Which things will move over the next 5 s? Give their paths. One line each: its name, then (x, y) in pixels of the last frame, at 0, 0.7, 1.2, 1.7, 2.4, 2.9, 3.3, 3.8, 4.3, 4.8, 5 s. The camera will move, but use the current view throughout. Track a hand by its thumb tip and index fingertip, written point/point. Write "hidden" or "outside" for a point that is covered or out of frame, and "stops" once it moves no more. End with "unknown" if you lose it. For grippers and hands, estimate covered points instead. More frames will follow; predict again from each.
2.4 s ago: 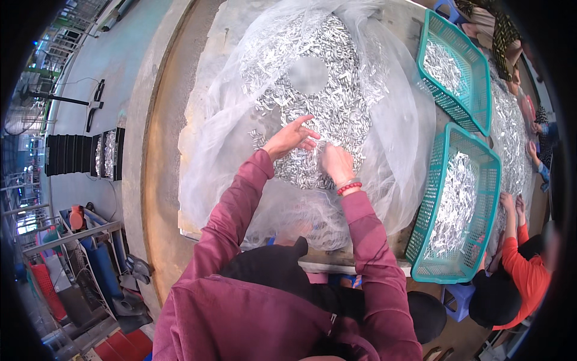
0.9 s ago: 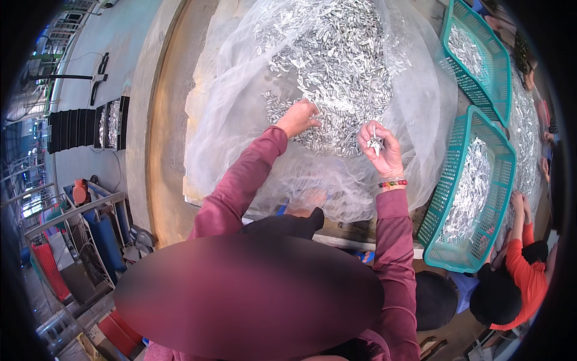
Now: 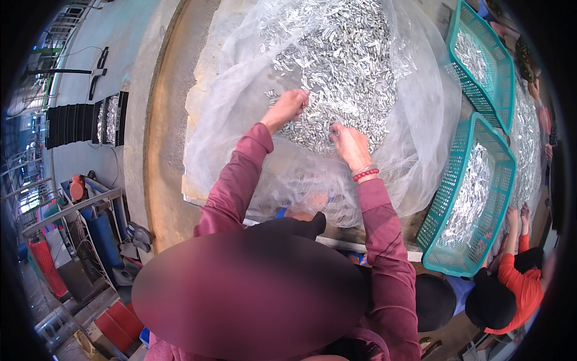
handful of small silver pieces: (335, 133) (375, 142) (374, 142) (372, 142) (358, 137) (385, 141) (368, 135) (355, 137) (376, 142) (369, 144) (361, 136)
handful of small silver pieces: hidden hidden hidden hidden hidden (335, 104) (333, 100) (322, 109) (323, 123) (301, 96) (300, 97)
left hand: (309, 92)/(309, 104) (315, 101)/(312, 105) (315, 112)/(314, 111) (322, 113)/(312, 113) (349, 108)/(341, 104) (337, 112)/(341, 110) (337, 106)/(332, 106) (324, 103)/(332, 100) (326, 126)/(328, 123) (306, 87)/(309, 86) (311, 86)/(315, 90)
right hand: (333, 135)/(334, 130) (375, 126)/(370, 126) (337, 148)/(339, 143) (369, 133)/(370, 131) (355, 140)/(360, 131) (390, 120)/(385, 133) (357, 128)/(364, 142) (351, 132)/(354, 137) (375, 130)/(378, 138) (364, 130)/(358, 130) (344, 135)/(346, 136)

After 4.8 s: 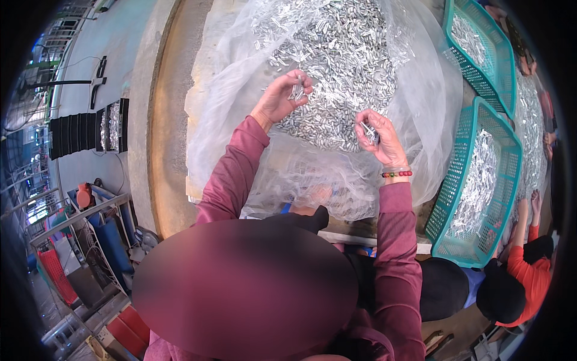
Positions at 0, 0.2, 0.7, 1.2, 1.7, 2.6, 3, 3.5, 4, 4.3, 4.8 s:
handful of small silver pieces: (371, 134) (362, 126) (364, 129) (378, 108) (371, 126) (370, 127) (361, 130) (434, 139) hidden hidden hidden
left hand: (302, 80)/(305, 78) (307, 79)/(312, 83) (322, 102)/(315, 104) (302, 75)/(313, 86) (318, 104)/(315, 103) (337, 93)/(330, 87) (338, 84)/(336, 88) (365, 79)/(370, 70) (339, 108)/(343, 100) (331, 98)/(333, 95) (340, 97)/(334, 86)
right hand: (364, 119)/(358, 120) (344, 127)/(347, 128) (355, 124)/(351, 122) (368, 104)/(370, 100) (363, 116)/(361, 117) (383, 113)/(370, 110) (374, 115)/(358, 108) (450, 136)/(447, 128) (501, 194)/(509, 206) (392, 90)/(391, 79) (357, 99)/(356, 91)

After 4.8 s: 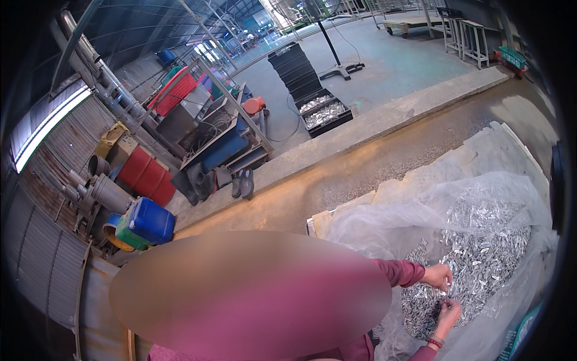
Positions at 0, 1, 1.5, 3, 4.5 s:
handful of small silver pieces: hidden hidden (456, 321) (441, 337) (443, 333)
left hand: (441, 293)/(447, 284) (447, 311)/(451, 311) (433, 286)/(436, 284) (431, 287)/(429, 282) (429, 267)/(427, 269)
right hand: (445, 305)/(450, 300) (449, 316)/(449, 309) (464, 317)/(463, 311) (449, 332)/(445, 332) (452, 320)/(445, 319)

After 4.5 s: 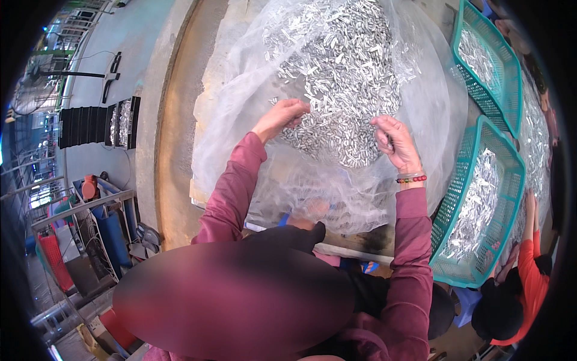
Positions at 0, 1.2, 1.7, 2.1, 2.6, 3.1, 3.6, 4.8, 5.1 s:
handful of small silver pieces: (388, 138) hidden (403, 147) (411, 149) (396, 143) (383, 138) (382, 140) hidden hidden
left hand: (304, 111)/(305, 114) (311, 115)/(317, 115) (319, 114)/(317, 113) (336, 94)/(340, 94) (317, 101)/(312, 101) (309, 83)/(303, 97) (322, 99)/(316, 98) (328, 102)/(325, 95) (325, 98)/(325, 97)
right hand: (381, 121)/(374, 127) (349, 149)/(349, 143) (410, 127)/(402, 123) (422, 122)/(414, 141) (356, 109)/(360, 107) (381, 122)/(376, 129) (392, 127)/(379, 118) (483, 230)/(499, 230) (433, 191)/(433, 176)

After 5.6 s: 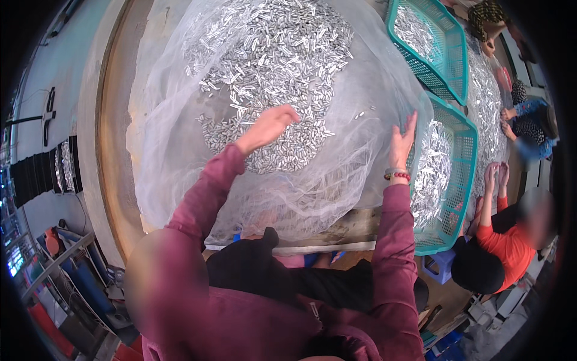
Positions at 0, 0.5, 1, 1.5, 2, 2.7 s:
white mesh net: (281, 113) (273, 103) stops
left hand: (288, 121)/(295, 121) (305, 107)/(302, 106) (261, 131)/(250, 126) (255, 101)/(255, 103) (382, 41)/(369, 56) (325, 191)/(336, 172)
right hand: (394, 125)/(412, 113) (350, 134)/(349, 118) (286, 134)/(284, 123) (302, 147)/(302, 144) (410, 279)/(441, 262) (396, 322)/(396, 313)

